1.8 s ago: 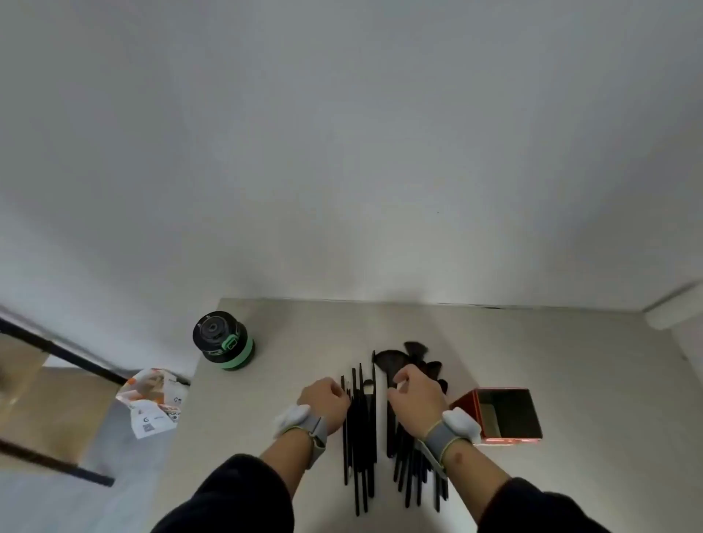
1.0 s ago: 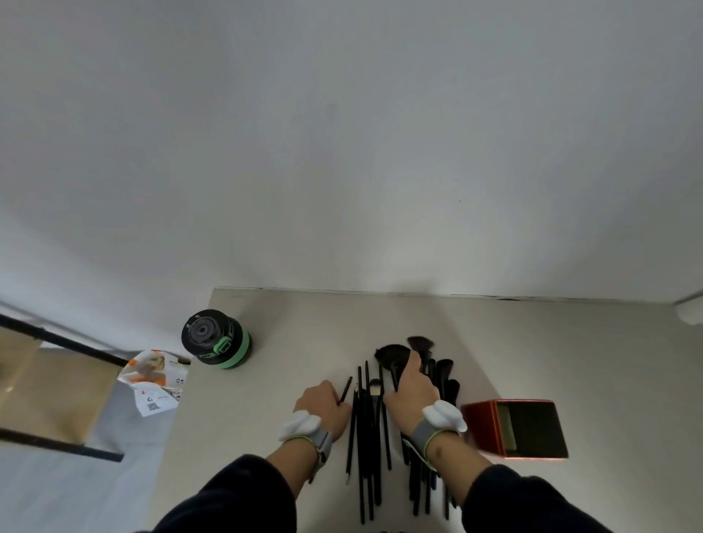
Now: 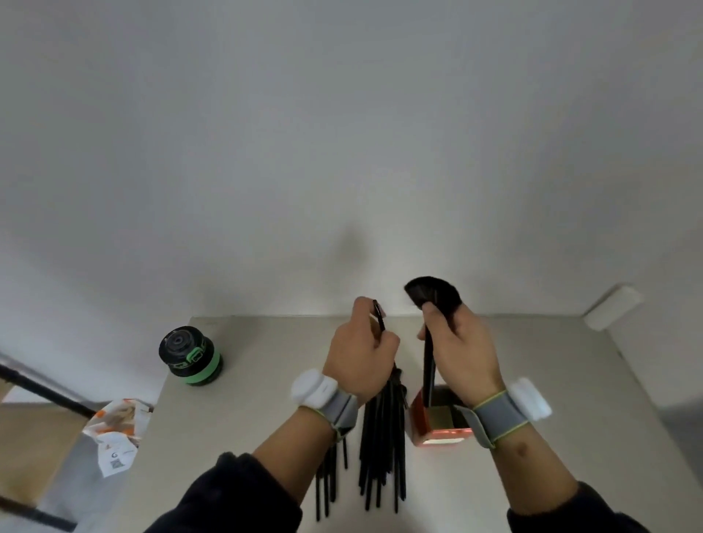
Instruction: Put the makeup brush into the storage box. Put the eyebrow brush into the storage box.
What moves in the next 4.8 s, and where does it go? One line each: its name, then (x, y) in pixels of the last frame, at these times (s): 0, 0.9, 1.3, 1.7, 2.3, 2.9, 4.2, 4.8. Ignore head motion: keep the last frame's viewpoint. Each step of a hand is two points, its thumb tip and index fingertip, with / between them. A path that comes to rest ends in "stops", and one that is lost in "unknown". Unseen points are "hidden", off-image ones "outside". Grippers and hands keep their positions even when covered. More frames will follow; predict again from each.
large black fan brush: (429, 339) (455, 384) (441, 392) (433, 393) (421, 395) stops
thin black brush with pale tip: (310, 439) (310, 439) (310, 439) (310, 439) (310, 439) (310, 439) (302, 424) (344, 371)
black spoolie eyebrow brush: (340, 406) (340, 406) (340, 406) (340, 406) (340, 406) (340, 406) (347, 386) (383, 330)
left hand: (386, 332)/(382, 320) (440, 395)/(429, 392) (434, 393)/(427, 382) (410, 366)/(401, 357) (319, 375)/(311, 378) (313, 411)/(294, 404) (317, 401)/(307, 405) (350, 349)/(349, 328)
right hand: (427, 304)/(420, 317) (459, 383)/(459, 378) (443, 393)/(439, 388) (409, 364)/(410, 357) (318, 373)/(321, 362) (339, 391)/(343, 385) (340, 383)/(351, 382) (377, 322)/(376, 334)

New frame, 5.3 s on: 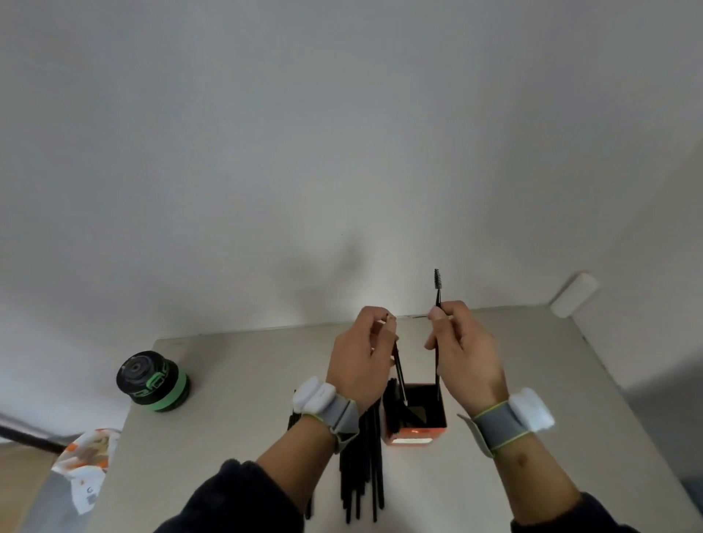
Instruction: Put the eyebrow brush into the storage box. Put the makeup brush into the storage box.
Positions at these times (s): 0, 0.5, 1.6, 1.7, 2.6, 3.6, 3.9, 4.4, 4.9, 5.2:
thin black brush with pale tip: (399, 366) (414, 375) hidden hidden hidden hidden hidden hidden hidden hidden
black spoolie eyebrow brush: (438, 333) (434, 364) hidden hidden (409, 384) stops
slim black makeup brush: (280, 485) (280, 485) (280, 485) (280, 485) (280, 485) (277, 488) (275, 477) (287, 418) (354, 369) (397, 366)
flat foundation brush with tan bristles: (300, 447) (300, 447) (300, 447) (300, 447) (300, 447) (310, 456) (314, 447) (322, 418) (389, 357) (439, 348)
left hand: (391, 321)/(395, 323) (410, 355)/(414, 354) (370, 361)/(360, 350) (351, 358)/(344, 348) (286, 413)/(269, 407) (291, 420)/(287, 424) (284, 414)/(282, 419) (287, 389)/(286, 391) (356, 327)/(357, 328) (391, 320)/(393, 321)
right hand: (436, 310)/(429, 319) (427, 361)/(429, 363) (380, 358)/(386, 343) (362, 352)/(368, 341) (305, 406)/(318, 400) (304, 417)/(312, 416) (307, 407)/(315, 409) (311, 379)/(316, 381) (385, 294)/(387, 311) (441, 296)/(439, 307)

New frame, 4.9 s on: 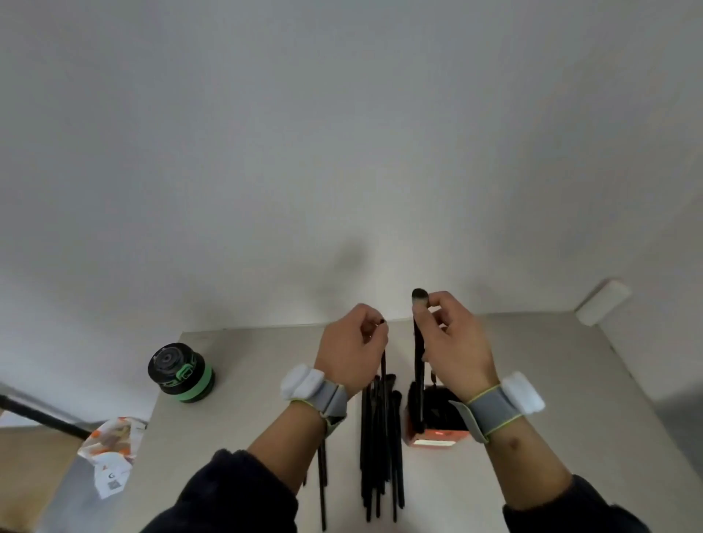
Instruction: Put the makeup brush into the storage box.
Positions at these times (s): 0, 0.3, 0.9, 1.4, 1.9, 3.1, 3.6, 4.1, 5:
slim black makeup brush: (383, 368) (429, 366) (436, 385) hidden hidden hidden hidden hidden hidden
flat foundation brush with tan bristles: (420, 357) (471, 350) (441, 382) hidden hidden (443, 388) stops
thin black flat-tipped brush: (307, 430) (307, 430) (307, 430) (307, 430) hidden (306, 435) (311, 436) (307, 431) (348, 383)
thin black pointed brush: (318, 425) (318, 425) (318, 425) (318, 425) (318, 425) (318, 425) (318, 427) (335, 413) (376, 354)
left hand: (383, 326)/(385, 328) (420, 321)/(422, 322) (432, 367)/(431, 369) (428, 382)/(424, 374) (347, 368)/(346, 363) (314, 421)/(310, 419) (312, 424)/(308, 413) (314, 426)/(308, 430) (351, 377)/(350, 369)
right hand: (416, 294)/(417, 312) (472, 298)/(469, 309) (438, 376)/(441, 381) (428, 367)/(430, 361) (349, 361)/(350, 358) (325, 422)/(332, 423) (325, 424)/(326, 429) (335, 420)/(343, 417) (373, 349)/(372, 352)

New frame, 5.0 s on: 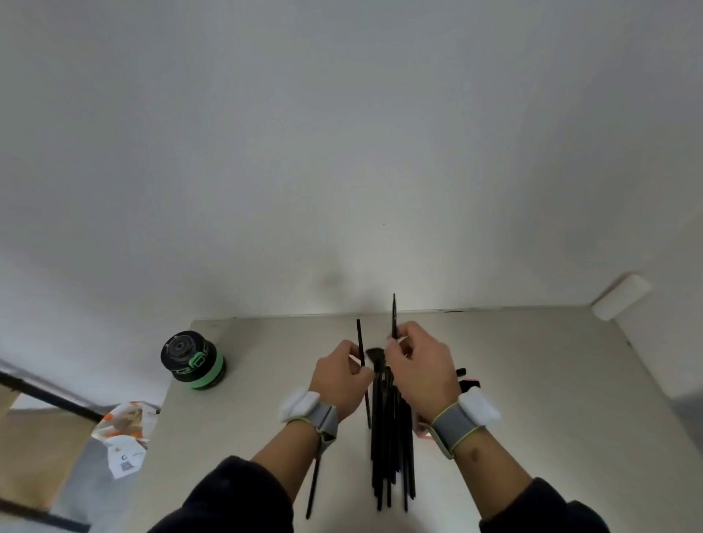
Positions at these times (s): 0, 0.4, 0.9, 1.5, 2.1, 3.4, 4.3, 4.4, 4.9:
thin black flat-tipped brush: (364, 374) (429, 350) (447, 358) (452, 375) hidden hidden hidden hidden hidden
thin black pointed brush: (395, 346) (481, 356) (495, 363) hidden hidden hidden hidden hidden hidden
long thin black makeup brush: (316, 467) (316, 467) (316, 467) (316, 467) hidden (315, 455) (308, 443) (307, 443) (316, 428)
left hand: (367, 368)/(365, 360) (427, 340)/(432, 340) (441, 344)/(447, 356) (443, 358)/(449, 360) (404, 367)/(405, 351) (324, 429)/(313, 423) (320, 420)/(314, 423) (320, 420)/(313, 422) (326, 405)/(319, 401)
right hand: (390, 340)/(389, 343) (480, 324)/(473, 331) (485, 342)/(481, 340) (464, 379)/(462, 381) (436, 368)/(436, 367) (367, 415)/(361, 400) (365, 409)/(371, 374) (364, 409)/(372, 377) (352, 377)/(359, 393)

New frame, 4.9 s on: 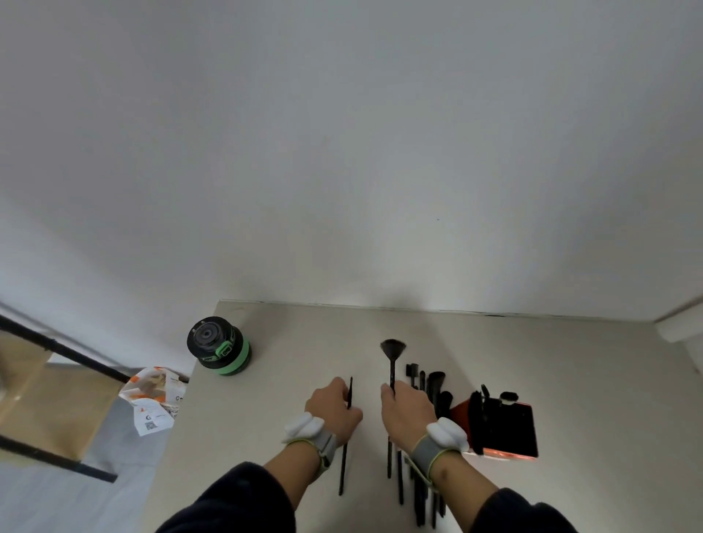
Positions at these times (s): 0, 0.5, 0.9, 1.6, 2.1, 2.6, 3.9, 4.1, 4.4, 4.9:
long thin black makeup brush: (346, 435) (402, 399) (490, 395) (558, 416) (520, 409) hidden hidden hidden hidden hidden
small black fan brush: (391, 404) (423, 387) (498, 376) (545, 379) (513, 386) (500, 392) (518, 406) stops
slender black makeup brush: (399, 451) (399, 451) (399, 451) (399, 451) (399, 451) (399, 451) (399, 451) (384, 443) (373, 443) (346, 439)
left hand: (355, 408)/(348, 403) (391, 355)/(393, 341) (468, 337)/(477, 329) (537, 361)/(549, 358) (510, 397)/(504, 400) (502, 406)/(493, 387) (390, 426)/(390, 402) (382, 431)/(386, 410) (371, 420)/(367, 417) (355, 414)/(354, 409)
right hand: (386, 382)/(391, 399) (425, 353)/(417, 358) (521, 347)/(503, 330) (578, 364)/(564, 352) (524, 395)/(522, 389) (510, 392)/(509, 378) (400, 414)/(409, 398) (402, 411)/(409, 398) (398, 412)/(399, 399) (400, 397)/(400, 385)

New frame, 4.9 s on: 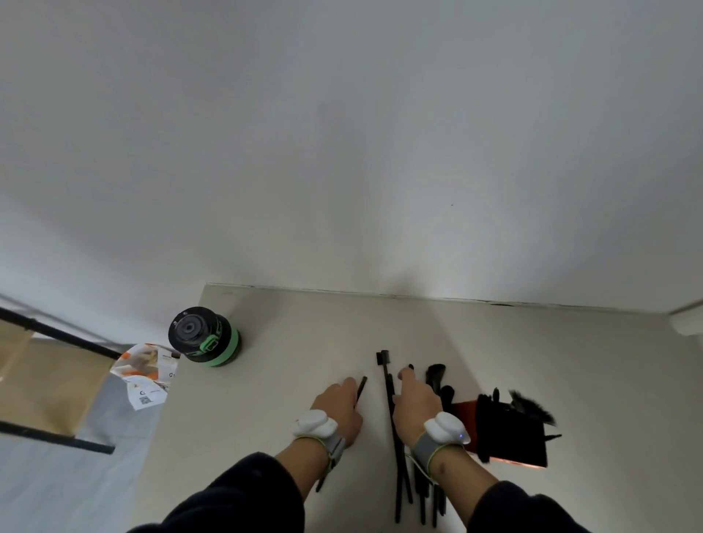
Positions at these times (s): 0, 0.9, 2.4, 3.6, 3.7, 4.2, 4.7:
slender black makeup brush: (342, 434) (398, 416) (514, 413) hidden hidden hidden hidden
narrow black makeup brush: (416, 426) (426, 416) (547, 411) hidden hidden hidden hidden
left hand: (352, 408)/(350, 403) (395, 360)/(394, 350) (516, 413)/(516, 413) (396, 389)/(402, 373) (385, 394)/(392, 375) (381, 402)/(379, 378) (381, 422)/(388, 402)
right hand: (399, 392)/(400, 378) (431, 352)/(424, 338) (537, 401)/(526, 390) (413, 401)/(404, 370) (401, 410)/(391, 378) (401, 421)/(403, 392) (398, 416)/(399, 402)

